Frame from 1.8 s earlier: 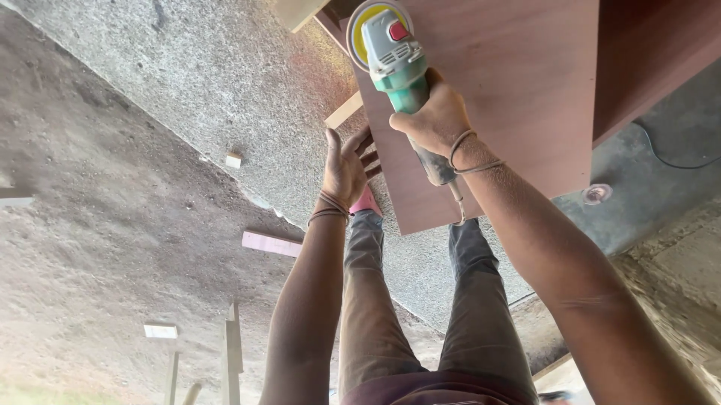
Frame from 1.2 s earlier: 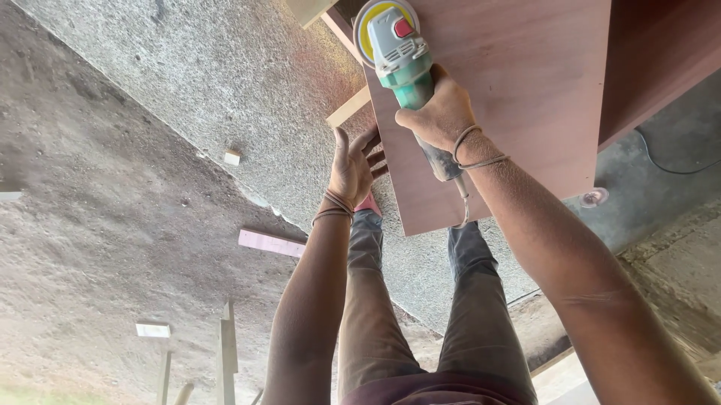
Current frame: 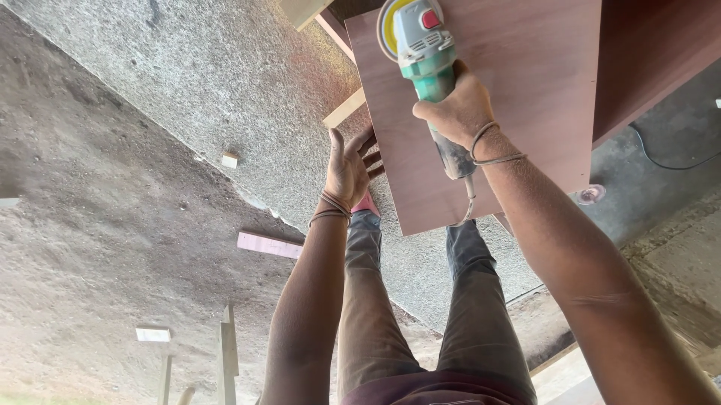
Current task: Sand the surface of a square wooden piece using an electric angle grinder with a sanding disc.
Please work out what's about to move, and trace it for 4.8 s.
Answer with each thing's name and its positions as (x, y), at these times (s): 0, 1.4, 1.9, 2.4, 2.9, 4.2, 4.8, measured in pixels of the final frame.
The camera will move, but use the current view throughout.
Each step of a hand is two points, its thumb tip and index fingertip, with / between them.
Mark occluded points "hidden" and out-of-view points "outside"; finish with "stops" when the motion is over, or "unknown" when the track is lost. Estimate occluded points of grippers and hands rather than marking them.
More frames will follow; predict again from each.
green angle grinder with yellow sanding disc: (430, 73) (404, 69) (424, 65) (464, 56) (516, 48) (443, 69) (503, 63)
right hand: (420, 108)/(432, 79) (397, 105)/(409, 76) (413, 99)/(425, 68) (447, 88)/(462, 60) (489, 78)/(503, 54) (430, 102)/(443, 70) (480, 93)/(495, 68)

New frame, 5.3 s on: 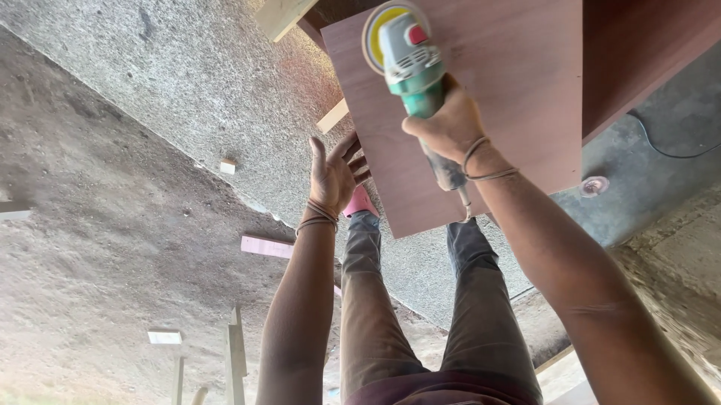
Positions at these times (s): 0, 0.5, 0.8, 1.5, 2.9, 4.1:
green angle grinder with yellow sanding disc: (419, 91) (392, 99) (411, 92) (483, 76) (397, 111) (520, 77)
right hand: (409, 122)/(419, 93) (389, 130)/(397, 100) (404, 123)/(413, 95) (465, 106)/(478, 77) (395, 140)/(404, 109) (496, 105)/(509, 84)

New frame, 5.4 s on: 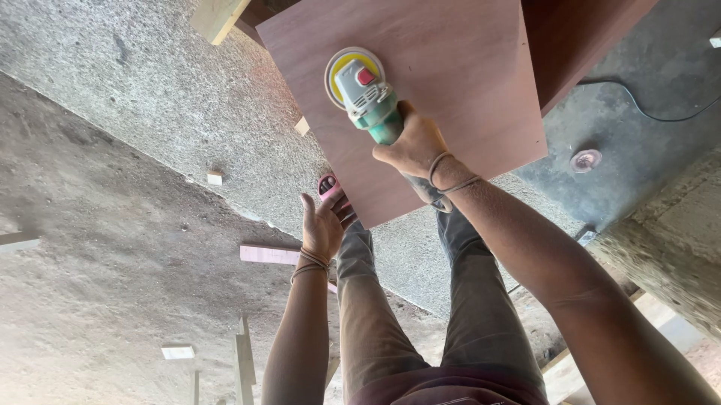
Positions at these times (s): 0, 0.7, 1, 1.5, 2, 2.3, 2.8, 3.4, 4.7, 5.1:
green angle grinder with yellow sanding disc: (380, 118) (472, 79) (502, 72) (381, 135) (362, 141) (378, 139) (427, 123) (484, 106) (372, 142) (399, 133)
left hand: (299, 196)/(349, 188) (288, 195)/(339, 187) (287, 195)/(338, 185) (294, 195)/(344, 186) (295, 196)/(346, 186) (293, 196)/(343, 187) (287, 198)/(338, 187) (269, 200)/(317, 192) (294, 186)/(342, 172) (281, 190)/(328, 176)
right hand: (381, 148)/(389, 117) (454, 110)/(466, 84) (476, 101)/(489, 77) (379, 163)/(386, 134) (365, 170)/(374, 139) (379, 167)/(387, 137) (421, 151)/(431, 120) (469, 136)/(482, 108) (372, 170)/(381, 140) (395, 160)/(404, 131)

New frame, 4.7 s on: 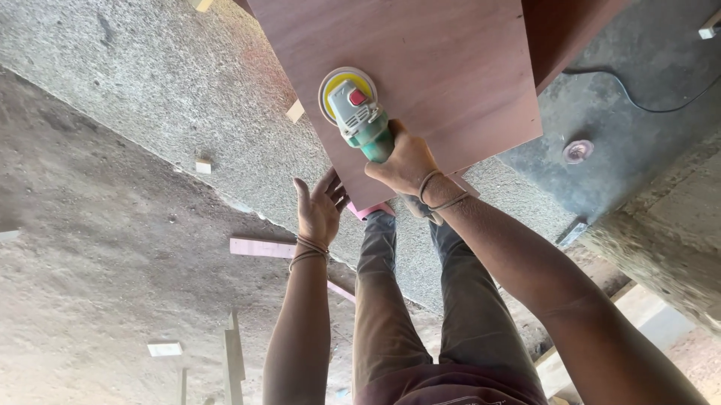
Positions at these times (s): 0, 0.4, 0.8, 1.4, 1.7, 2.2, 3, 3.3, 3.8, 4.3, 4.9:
green angle grinder with yellow sanding disc: (372, 135) (400, 126) (434, 115) (478, 105) (397, 133) (347, 145) (402, 127) (430, 121) (471, 113) (408, 130) (357, 146)
left hand: (292, 180)/(340, 166) (278, 185)/(325, 171) (264, 187)/(314, 174) (262, 188)/(311, 174) (268, 187)/(316, 172) (273, 185)/(325, 168) (260, 191)/(311, 174) (254, 192)/(305, 175) (245, 194)/(295, 179) (275, 196)/(320, 189) (286, 199)/(333, 187)
right hand: (372, 165)/(381, 133) (396, 155)/(404, 124) (424, 145)/(435, 117) (456, 133)/(468, 107) (391, 162)/(398, 133) (350, 174)/(357, 140) (397, 155)/(406, 127) (421, 149)/(431, 121) (456, 142)/(466, 116) (402, 157)/(409, 129) (360, 174)/(367, 142)

